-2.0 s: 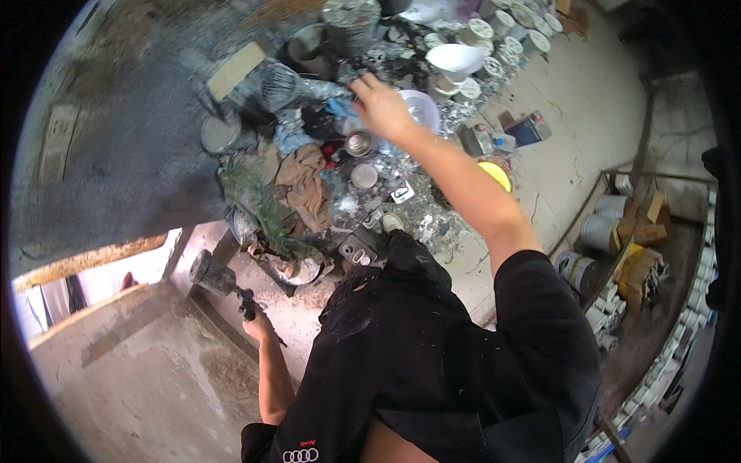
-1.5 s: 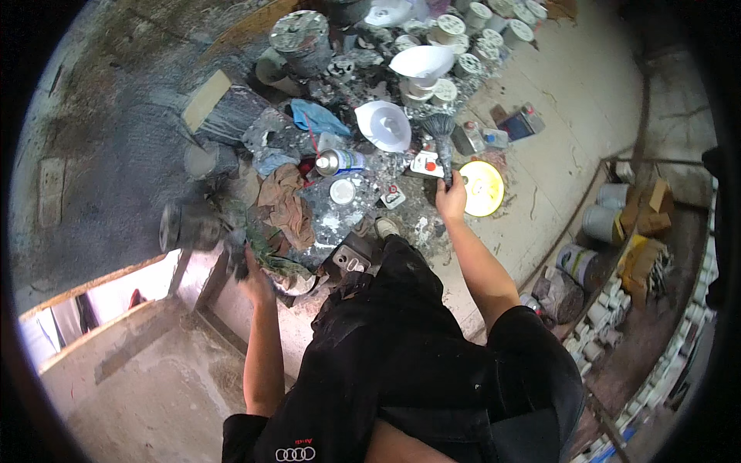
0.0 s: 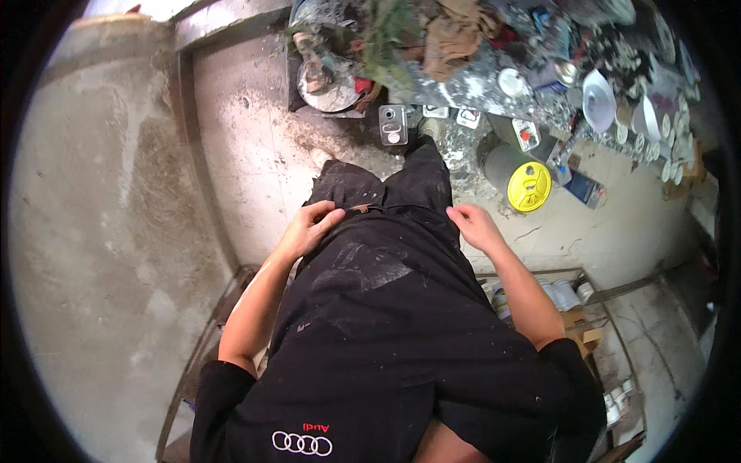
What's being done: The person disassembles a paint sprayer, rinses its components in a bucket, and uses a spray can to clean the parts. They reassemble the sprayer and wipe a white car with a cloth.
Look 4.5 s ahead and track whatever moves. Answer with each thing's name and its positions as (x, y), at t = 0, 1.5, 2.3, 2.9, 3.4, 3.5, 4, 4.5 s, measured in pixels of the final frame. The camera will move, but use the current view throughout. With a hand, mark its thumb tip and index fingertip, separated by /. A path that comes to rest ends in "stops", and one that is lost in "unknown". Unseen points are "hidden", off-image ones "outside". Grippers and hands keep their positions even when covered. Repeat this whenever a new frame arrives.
left hand: (340, 214)/(338, 209) (109, 84)/(113, 74) unknown
right hand: (444, 211)/(448, 220) (112, 52)/(115, 47) unknown

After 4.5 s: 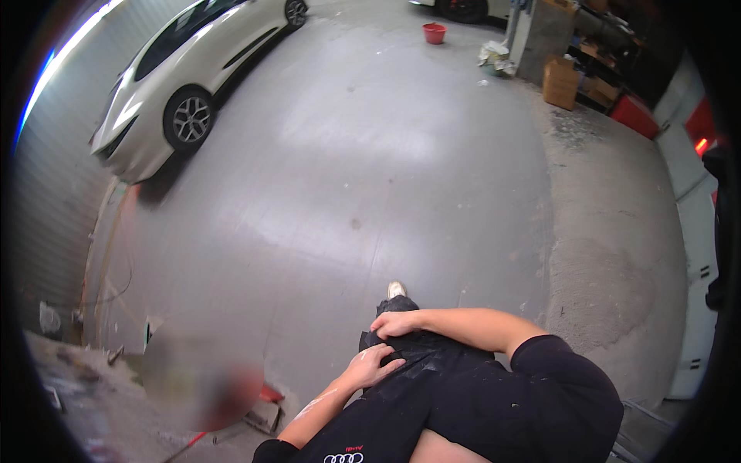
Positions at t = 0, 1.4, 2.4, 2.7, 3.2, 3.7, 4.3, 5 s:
left hand: (402, 361)/(392, 354) (480, 256)/(478, 273) (486, 246)/(472, 254) (539, 282)/(521, 283) (545, 210)/(534, 211) (426, 158)/(423, 163) (409, 114)/(406, 122) (404, 43)/(404, 48)
right hand: (379, 343)/(380, 344) (467, 210)/(470, 214) (485, 242)/(488, 247) (497, 238)/(499, 243) (489, 250)/(490, 251) (473, 185)/(466, 183) (430, 114)/(429, 118) (424, 45)/(425, 50)

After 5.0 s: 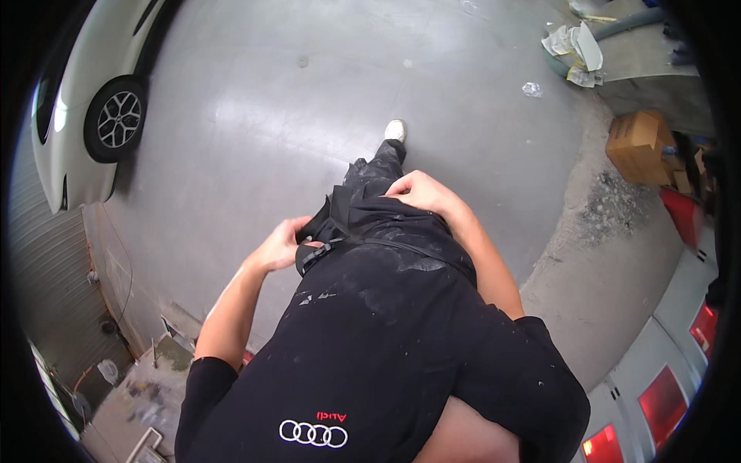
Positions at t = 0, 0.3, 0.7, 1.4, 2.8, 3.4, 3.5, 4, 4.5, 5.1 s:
left hand: (321, 250)/(326, 234) (335, 137)/(333, 139) (378, 34)/(377, 32) unknown
right hand: (384, 205)/(385, 206) (425, 126)/(421, 127) (495, 25)/(490, 27) unknown

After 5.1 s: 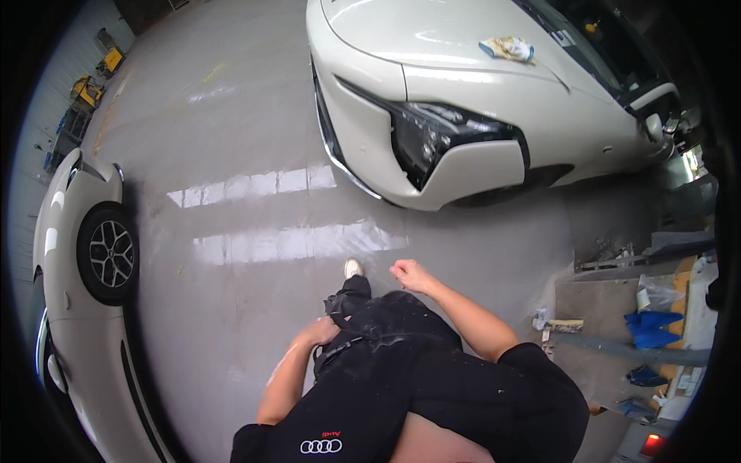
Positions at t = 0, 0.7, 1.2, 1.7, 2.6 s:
stained white cloth gloves with blue trim: (507, 49) (509, 57) (525, 66) outside (186, 39)
left hand: (350, 320)/(339, 315) (316, 213)/(307, 212) (316, 170)/(310, 169) (254, 117)/(257, 114) (176, 52)/(183, 56)
right hand: (389, 269)/(394, 276) (490, 67)/(520, 54) (527, 75)/(535, 68) outside (190, 46)/(195, 47)

